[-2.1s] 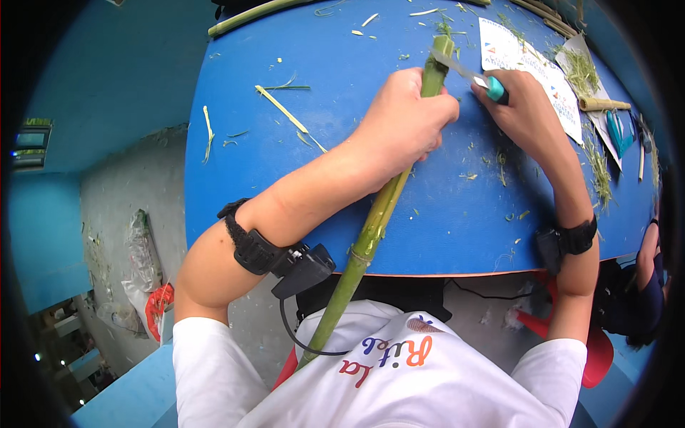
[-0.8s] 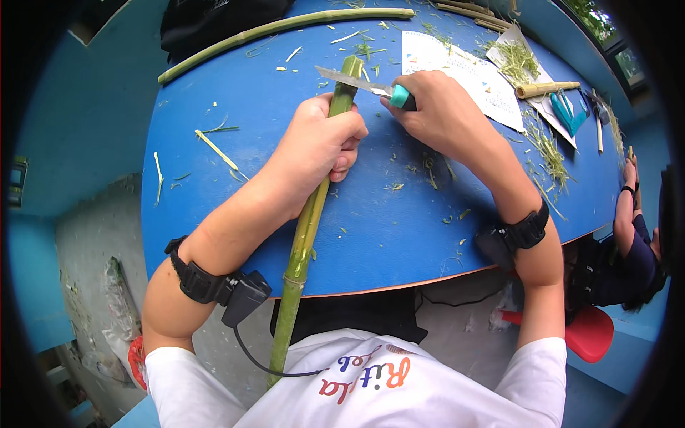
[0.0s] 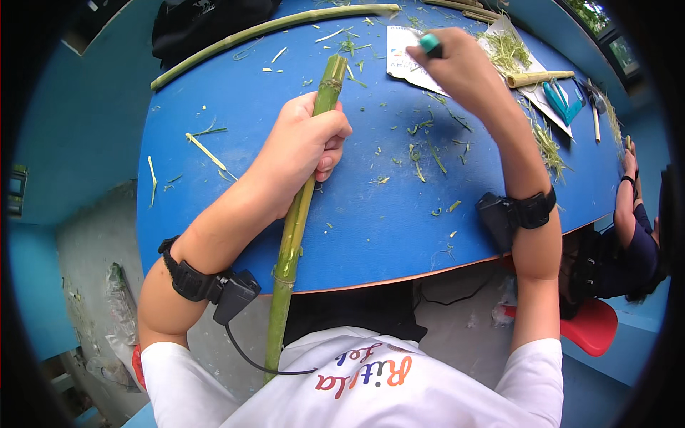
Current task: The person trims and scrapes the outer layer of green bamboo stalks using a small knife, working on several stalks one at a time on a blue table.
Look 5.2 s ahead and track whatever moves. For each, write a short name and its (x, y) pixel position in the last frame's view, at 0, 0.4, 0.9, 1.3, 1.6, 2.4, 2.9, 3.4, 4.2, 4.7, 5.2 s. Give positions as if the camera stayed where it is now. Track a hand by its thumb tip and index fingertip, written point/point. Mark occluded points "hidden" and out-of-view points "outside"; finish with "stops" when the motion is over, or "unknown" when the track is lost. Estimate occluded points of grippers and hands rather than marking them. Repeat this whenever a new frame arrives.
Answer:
green bamboo stalk: (295, 219) (302, 220) (298, 216) (304, 219) (311, 223) (298, 221) (287, 217) (289, 214) (305, 208) stops
small knife with teal and black handle: (425, 41) (391, 91) (409, 61) (383, 94) (379, 95) (376, 89) (360, 77) (382, 74) (393, 77) (386, 81) (378, 89)
left hand: (355, 129)/(338, 121) (359, 120)/(343, 116) (357, 120)/(340, 116) (349, 104)/(353, 117) (356, 111)/(353, 125) (364, 112)/(350, 116) (355, 113)/(336, 118) (352, 108)/(332, 116) (341, 95)/(350, 124) (336, 93)/(349, 108) (324, 106)/(355, 111)
right hand: (419, 55)/(433, 63) (391, 104)/(418, 106) (406, 80)/(427, 85) (389, 109)/(403, 110) (392, 112)/(403, 113) (383, 107)/(395, 108) (388, 94)/(390, 91) (385, 88)/(406, 93) (398, 93)/(409, 95) (381, 94)/(402, 101) (377, 103)/(399, 109)

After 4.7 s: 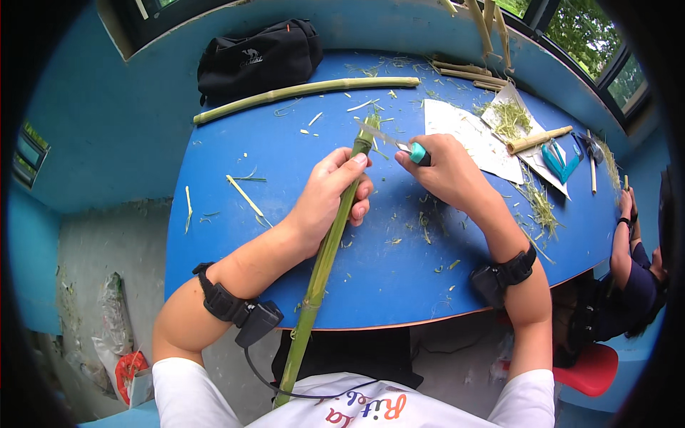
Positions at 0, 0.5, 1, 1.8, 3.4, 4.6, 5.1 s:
green bamboo stalk: (327, 255) (326, 252) (336, 257) (330, 255) (336, 247) (325, 242) (325, 238)
small knife with teal and black handle: (406, 148) (398, 154) (389, 161) (397, 152) (401, 147) (406, 139) (390, 157)
left hand: (363, 156)/(373, 170) (353, 167)/(378, 173) (388, 197)/(380, 181) (376, 167)/(376, 171) (366, 166)/(380, 190) (351, 158)/(360, 184) (347, 156)/(358, 184)
right hand: (401, 159)/(418, 167) (397, 167)/(415, 174) (382, 179)/(409, 179) (389, 160)/(423, 173) (394, 154)/(417, 173) (398, 144)/(423, 160) (384, 164)/(413, 175)

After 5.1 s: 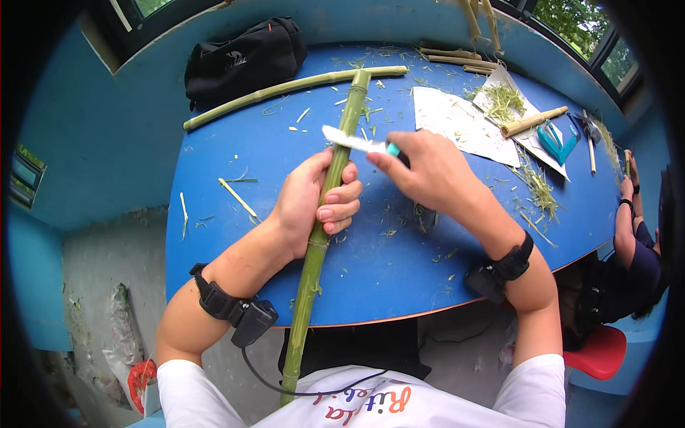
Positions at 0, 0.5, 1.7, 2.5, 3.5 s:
green bamboo stalk: (319, 235) (319, 233) (324, 227) (306, 219) (324, 237)
small knife with teal and black handle: (380, 148) (381, 152) (385, 143) (370, 115) (376, 143)
left hand: (336, 150)/(348, 178) (332, 143)/(343, 171) (333, 141)/(350, 174) (320, 137)/(334, 174) (351, 160)/(356, 183)
right hand: (374, 155)/(406, 164) (373, 163)/(410, 171) (375, 155)/(413, 166) (365, 127)/(393, 138) (369, 153)/(401, 164)

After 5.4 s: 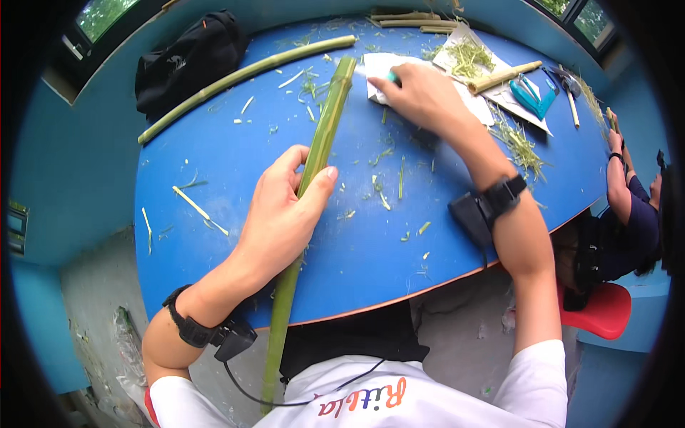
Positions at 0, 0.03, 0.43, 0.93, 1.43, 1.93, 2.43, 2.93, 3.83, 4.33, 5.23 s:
green bamboo stalk: (298, 235) (293, 239) (295, 233) (294, 234) (288, 224) (286, 223) (286, 223) (286, 220) (282, 213) (306, 204) (295, 215)
small knife with teal and black handle: (385, 75) (378, 86) (375, 78) (356, 89) (361, 82) (341, 111) (334, 129) (336, 125) (365, 76) (409, 54) (343, 124)
left hand: (334, 174)/(327, 181) (330, 170)/(323, 176) (332, 151)/(324, 158) (311, 126)/(330, 142) (301, 127)/(330, 142) (325, 153)/(321, 152) (329, 177)/(312, 171) (334, 182)/(313, 176) (326, 186)/(305, 179) (350, 205)/(324, 194) (346, 173)/(318, 167)
right hand: (364, 80)/(394, 94) (361, 84)/(390, 98) (363, 85)/(395, 97) (342, 99)/(381, 113) (347, 91)/(383, 107) (327, 121)/(370, 131) (328, 141)/(364, 139) (328, 135)/(370, 142) (354, 88)/(387, 101) (389, 64)/(413, 76) (333, 136)/(380, 144)

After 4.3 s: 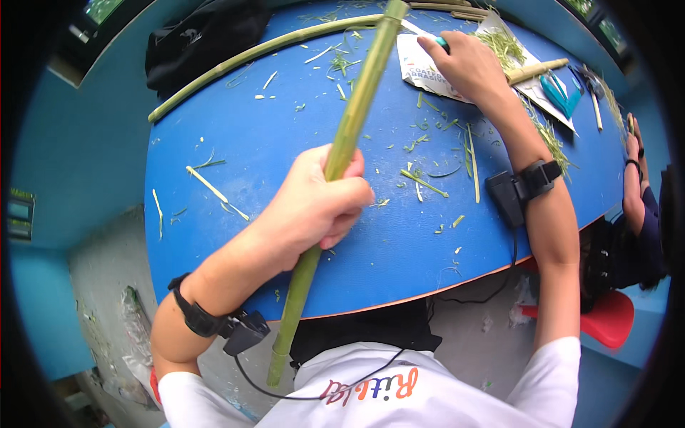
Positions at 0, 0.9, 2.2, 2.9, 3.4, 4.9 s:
green bamboo stalk: (327, 187) (315, 199) (307, 206) stops
small knife with teal and black handle: (432, 37) (366, 105) (367, 105) (368, 95) (402, 53) (370, 102)
left hand: (373, 190)/(346, 177) (370, 156)/(340, 149) (365, 157)/(336, 153) (366, 157)/(337, 150) (369, 162)/(342, 155) (371, 153)/(346, 147)
right hand: (412, 46)/(435, 60) (356, 117)/(403, 128) (357, 121)/(400, 123) (359, 109)/(399, 108) (384, 72)/(413, 82) (361, 116)/(403, 112)

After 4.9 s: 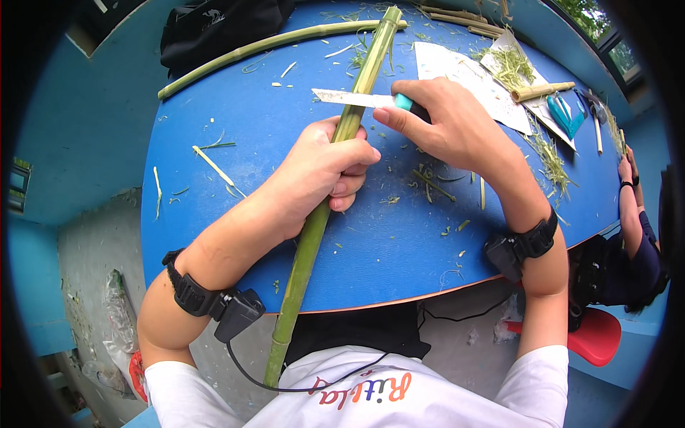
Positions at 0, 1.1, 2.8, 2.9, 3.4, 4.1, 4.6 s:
small knife with teal and black handle: (389, 102) (387, 102) (431, 57) (429, 60) (402, 87) (435, 58) (387, 103)
left hand: (387, 151)/(362, 142) (387, 152)/(361, 145) (388, 150)/(362, 147) (388, 150)/(362, 147) (370, 113)/(366, 138) unknown
right hand: (380, 114)/(419, 115) (376, 114)/(414, 119) (419, 63)/(441, 81) (418, 64)/(440, 82) (393, 99)/(423, 100) (421, 61)/(446, 80) (379, 116)/(407, 115)

